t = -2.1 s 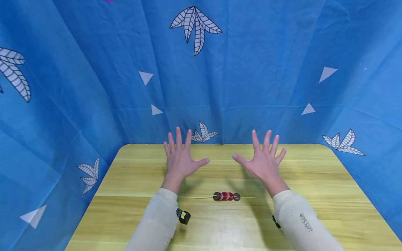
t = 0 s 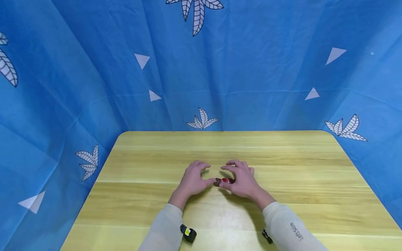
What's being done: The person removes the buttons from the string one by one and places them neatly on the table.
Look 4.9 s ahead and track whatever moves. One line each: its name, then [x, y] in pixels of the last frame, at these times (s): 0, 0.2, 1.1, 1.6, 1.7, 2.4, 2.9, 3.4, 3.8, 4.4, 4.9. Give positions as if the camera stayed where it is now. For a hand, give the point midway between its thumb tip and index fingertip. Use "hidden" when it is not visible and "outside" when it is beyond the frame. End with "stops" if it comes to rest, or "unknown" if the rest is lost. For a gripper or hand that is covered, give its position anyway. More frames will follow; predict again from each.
gray-brown button: [217, 182] [217, 182] [217, 182] [216, 180] [217, 179] [220, 174] [220, 175] [220, 174] [220, 175] [217, 173] [213, 172]
left hand: [214, 172] [215, 175] [217, 182] [215, 179] [214, 178] [216, 174] [218, 174] [223, 172] [224, 174] [221, 174] [216, 173]

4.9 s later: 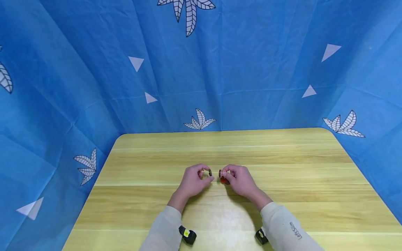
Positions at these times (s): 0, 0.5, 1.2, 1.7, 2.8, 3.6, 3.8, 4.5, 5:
gray-brown button: [210, 173] [207, 172] [201, 171] [195, 170] [185, 171] [183, 173] stops
left hand: [214, 174] [210, 173] [204, 172] [198, 170] [189, 172] [187, 174] stops

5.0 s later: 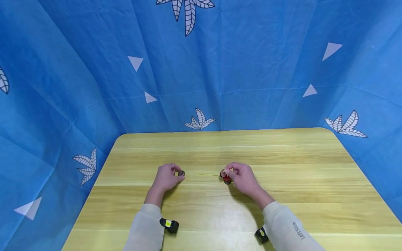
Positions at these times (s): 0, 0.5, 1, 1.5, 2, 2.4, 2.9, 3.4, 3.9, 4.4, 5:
left hand: [185, 173] [186, 168] [197, 167] [208, 171] [213, 173] [217, 175] [221, 174] [217, 172] [215, 169] [220, 171] [218, 171]

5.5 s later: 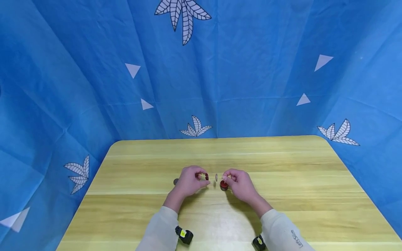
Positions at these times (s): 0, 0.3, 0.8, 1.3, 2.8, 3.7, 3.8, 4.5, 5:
dark red button: [207, 176] [204, 176] [200, 175] [196, 175] [174, 176] [166, 180] stops
left hand: [210, 178] [208, 177] [203, 176] [199, 176] [178, 177] [170, 181] stops

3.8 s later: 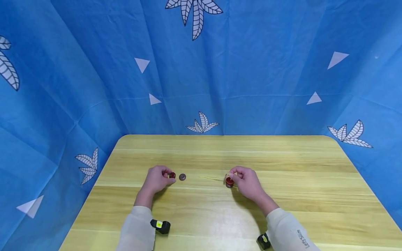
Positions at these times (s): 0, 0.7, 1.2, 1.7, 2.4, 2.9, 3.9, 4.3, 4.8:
left hand: [175, 176] [175, 177] [174, 177] [175, 176] [184, 165] [194, 163] [215, 171] [219, 174] [225, 176]

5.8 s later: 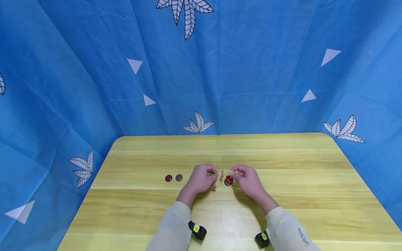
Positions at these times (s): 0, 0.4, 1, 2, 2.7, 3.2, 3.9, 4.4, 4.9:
translucent gray button: [222, 174] [223, 172] [223, 173] [222, 173] [216, 173] [211, 173] [204, 172] [199, 171] [193, 170]
left hand: [220, 175] [219, 172] [222, 173] [227, 173] [220, 174] [215, 174] [208, 173] [203, 172] [197, 171]

